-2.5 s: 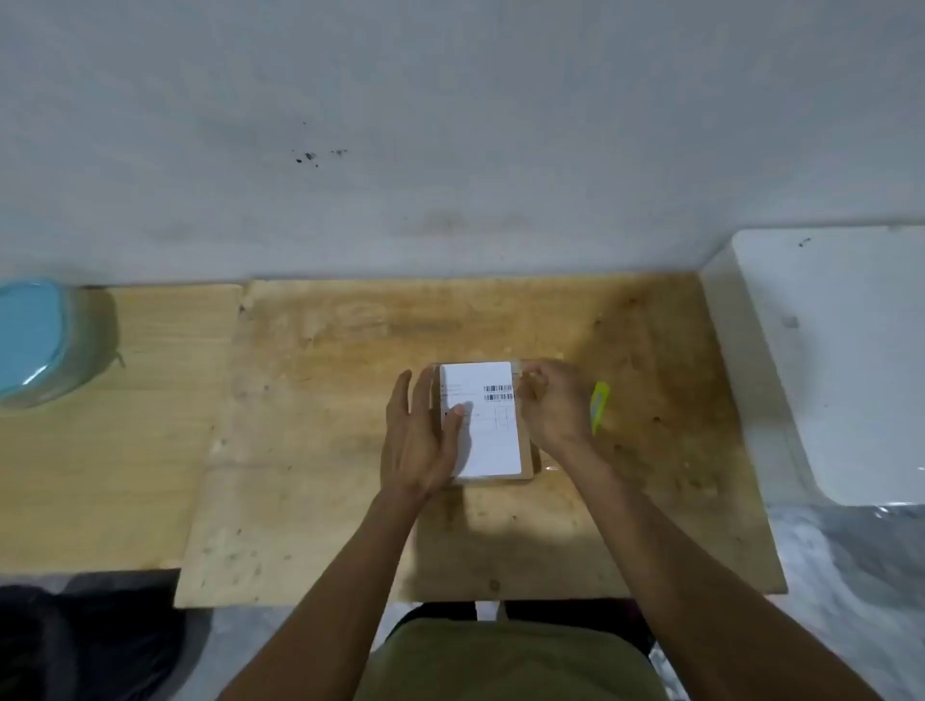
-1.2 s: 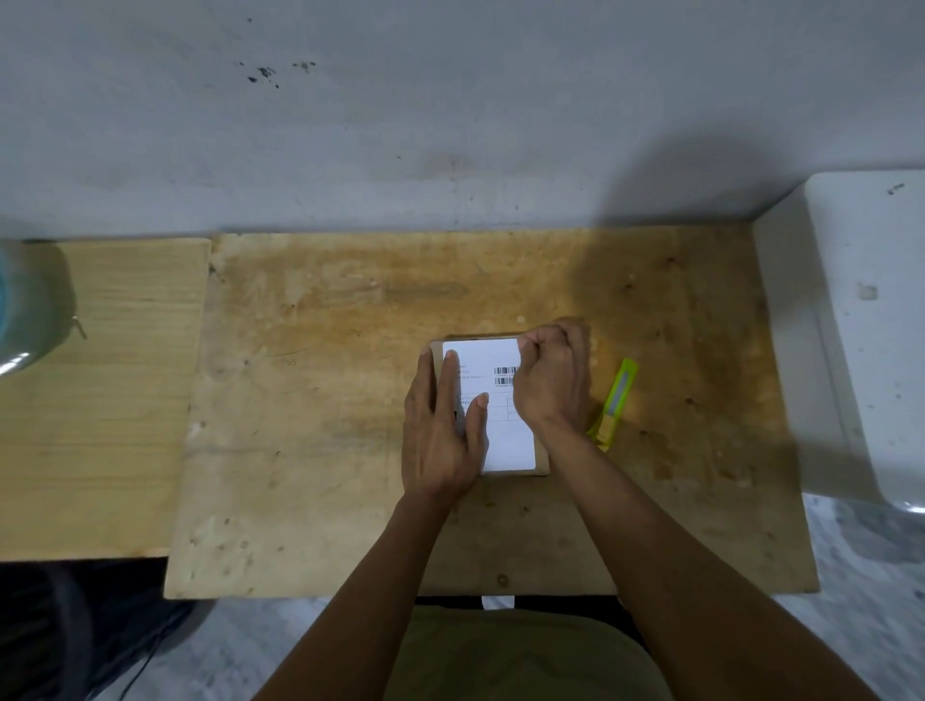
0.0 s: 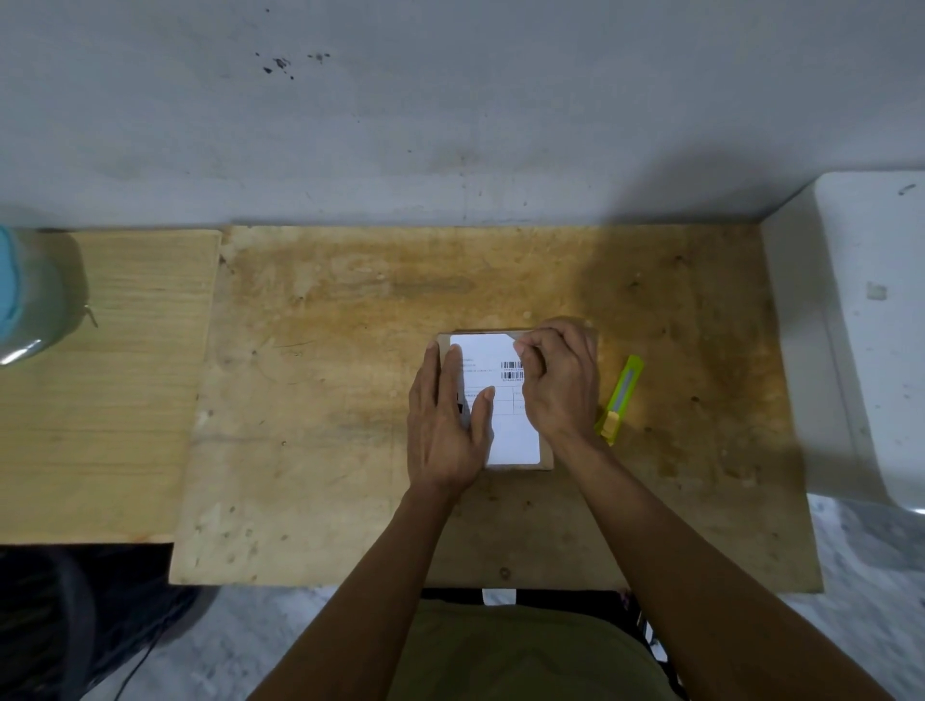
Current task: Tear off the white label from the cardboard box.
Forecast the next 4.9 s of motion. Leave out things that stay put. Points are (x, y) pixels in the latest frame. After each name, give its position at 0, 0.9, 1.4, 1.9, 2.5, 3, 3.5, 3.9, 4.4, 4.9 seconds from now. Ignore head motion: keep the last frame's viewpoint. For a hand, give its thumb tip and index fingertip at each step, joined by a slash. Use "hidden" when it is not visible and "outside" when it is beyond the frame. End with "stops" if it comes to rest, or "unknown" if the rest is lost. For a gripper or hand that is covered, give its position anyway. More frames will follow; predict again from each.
white shipping label: (496, 400) (499, 406) (496, 402) (500, 403) (501, 404) (503, 406) (502, 422) (505, 431) (514, 442) (538, 404)
left hand: (483, 393)/(450, 350) (483, 393)/(447, 352) (482, 392)/(447, 351) (484, 392)/(447, 351) (449, 394)/(443, 357) (454, 395)/(446, 356) stops
right hand: (525, 347)/(524, 348) (531, 355)/(531, 362) (521, 352)/(522, 337) (532, 352)/(536, 369) (541, 358)/(538, 364) (538, 357)/(536, 364) (527, 385)/(528, 379) (538, 404)/(550, 412) (551, 413)/(568, 423) (588, 382)/(590, 402)

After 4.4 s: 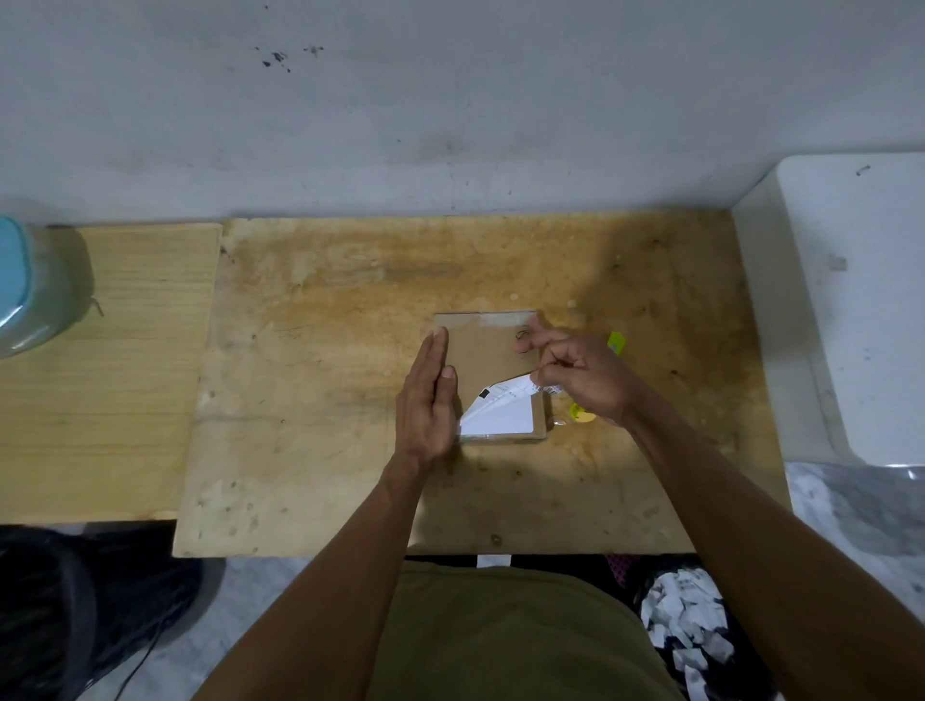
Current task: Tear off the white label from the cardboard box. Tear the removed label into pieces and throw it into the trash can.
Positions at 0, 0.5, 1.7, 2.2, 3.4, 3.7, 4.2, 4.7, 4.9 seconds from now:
brown cardboard box: (490, 376) (489, 383) (491, 406) stops
white shipping label: (500, 406) (520, 371) (591, 440) (778, 636) (577, 414) (752, 568) (813, 605) (807, 669) outside
left hand: (446, 369)/(440, 334) (448, 370)/(440, 337) (571, 427)/(568, 403) (751, 630)/(751, 600) (574, 359)/(571, 387) (738, 477)/(743, 517) (829, 571)/(842, 546) (840, 614)/(825, 628) (836, 597)/(851, 625)
right hand: (535, 383)/(550, 388) (568, 352)/(570, 369) (645, 421)/(649, 422) (829, 653)/(820, 629) outside (911, 623)/(908, 610) (910, 611)/(901, 617) (908, 670)/(892, 681) outside

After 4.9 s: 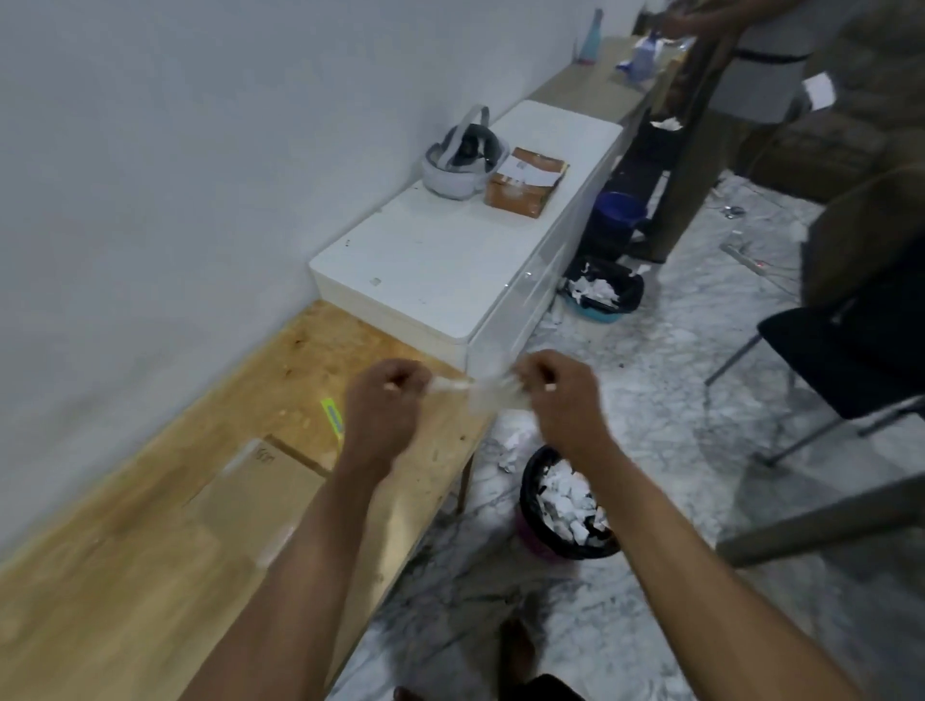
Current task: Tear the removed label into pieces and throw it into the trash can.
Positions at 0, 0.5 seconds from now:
white shipping label: (488, 393) (629, 376)
left hand: (420, 378)/(425, 379) (493, 355)/(490, 352)
right hand: (528, 370)/(517, 372) (659, 367)/(659, 368)

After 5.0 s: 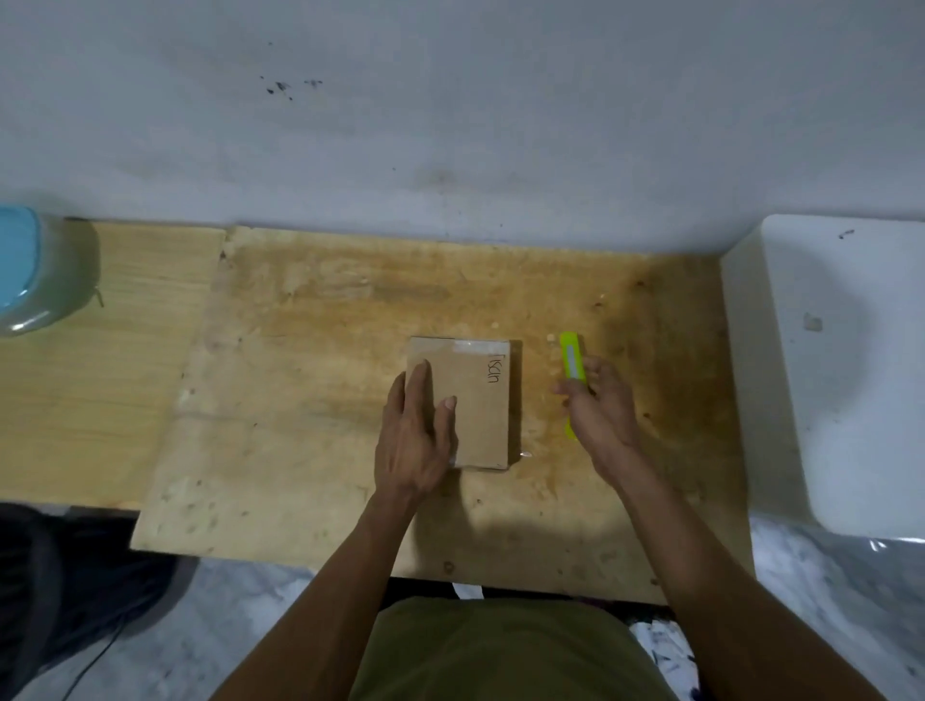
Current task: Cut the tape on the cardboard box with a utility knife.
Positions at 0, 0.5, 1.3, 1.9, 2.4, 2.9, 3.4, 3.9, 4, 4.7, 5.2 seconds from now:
yellow-green utility knife: (574, 376) (482, 331) (455, 331) (448, 332) (470, 334) (486, 333) (512, 335) (569, 337) (582, 325) (544, 451) (552, 406)
left hand: (448, 396)/(419, 360) (445, 396)/(418, 362) (446, 394)/(420, 360) (446, 394)/(419, 362) (445, 394)/(416, 359) (445, 394)/(415, 358) (443, 395)/(415, 359) (445, 398)/(416, 360) (446, 397)/(416, 359) (458, 338)/(442, 318) (405, 399)/(390, 375)
right hand: (564, 381)/(571, 361) (488, 339)/(476, 322) (464, 327)/(451, 314) (453, 331)/(446, 327) (482, 342)/(484, 332) (491, 337)/(494, 327) (522, 333)/(533, 337) (578, 336)/(568, 328) (591, 336)/(585, 319) (483, 447)/(507, 471) (493, 419)/(521, 428)

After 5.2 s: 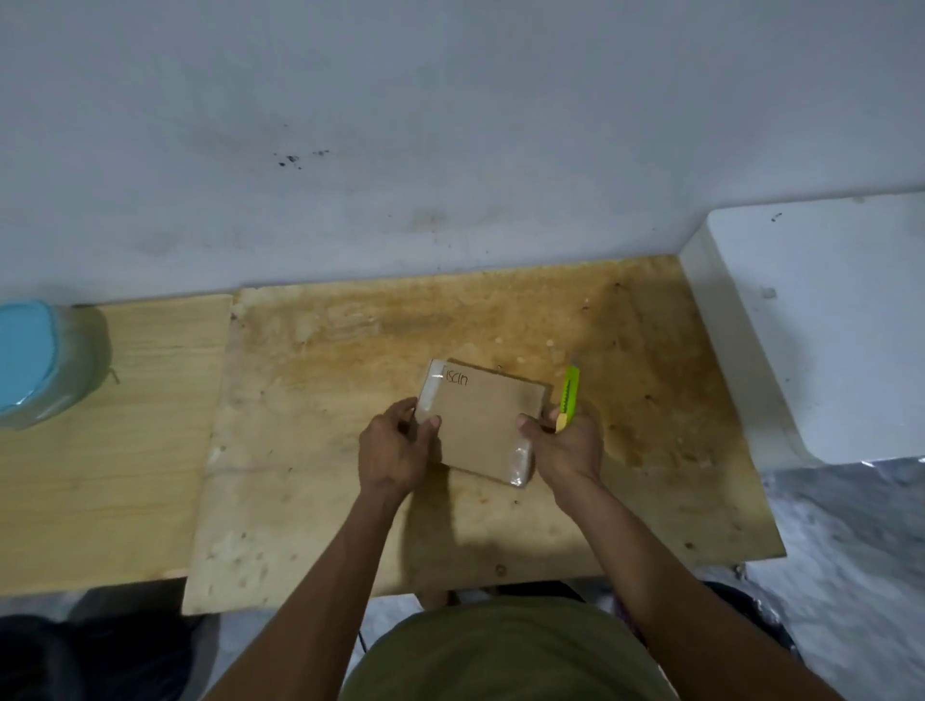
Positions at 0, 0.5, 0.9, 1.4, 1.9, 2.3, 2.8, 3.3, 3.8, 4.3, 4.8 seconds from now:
yellow-green utility knife: (568, 399) (558, 383) (577, 393) (558, 403) (548, 402) (547, 400) (548, 421) (553, 456) (555, 485) (599, 482) (614, 418)
left hand: (436, 415)/(417, 397) (445, 434)/(412, 414) (497, 413)/(465, 366) (490, 415)/(464, 373) stops
right hand: (519, 419)/(545, 422) (521, 409)/(542, 412) (560, 400)/(569, 414) (565, 413)/(573, 374) (556, 414)/(563, 379) (555, 413)/(561, 375) (554, 443)/(551, 399) (563, 487)/(552, 447) (569, 526)/(561, 467) (605, 491)/(590, 499) (616, 441)/(611, 409)

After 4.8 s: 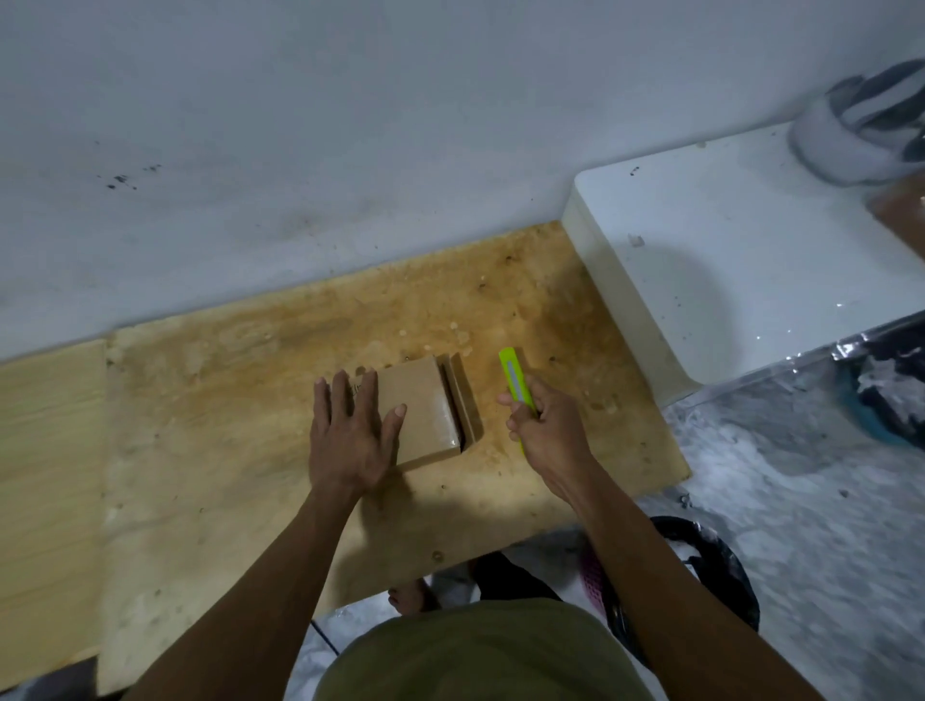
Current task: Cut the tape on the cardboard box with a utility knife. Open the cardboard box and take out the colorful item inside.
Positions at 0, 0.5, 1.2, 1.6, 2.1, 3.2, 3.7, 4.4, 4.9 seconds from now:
brown cardboard box: (405, 415) (403, 414) (395, 415) (375, 427) (376, 447) (375, 399) (376, 399) (379, 419) (379, 413)
left hand: (396, 407)/(365, 372) (397, 409)/(364, 373) (366, 407)/(328, 387) (309, 445)/(292, 426) (300, 471)/(290, 441) (348, 384)/(311, 357) (368, 409)/(328, 367) (377, 505)/(337, 450) (340, 415)/(310, 391)
right hand: (518, 406)/(510, 376) (511, 393)/(514, 391) (445, 405)/(450, 373) (444, 413)/(451, 398) (450, 415)/(453, 407) (402, 371)/(420, 330) (397, 397)/(419, 343) (415, 493)/(437, 422) (410, 384)/(431, 355)

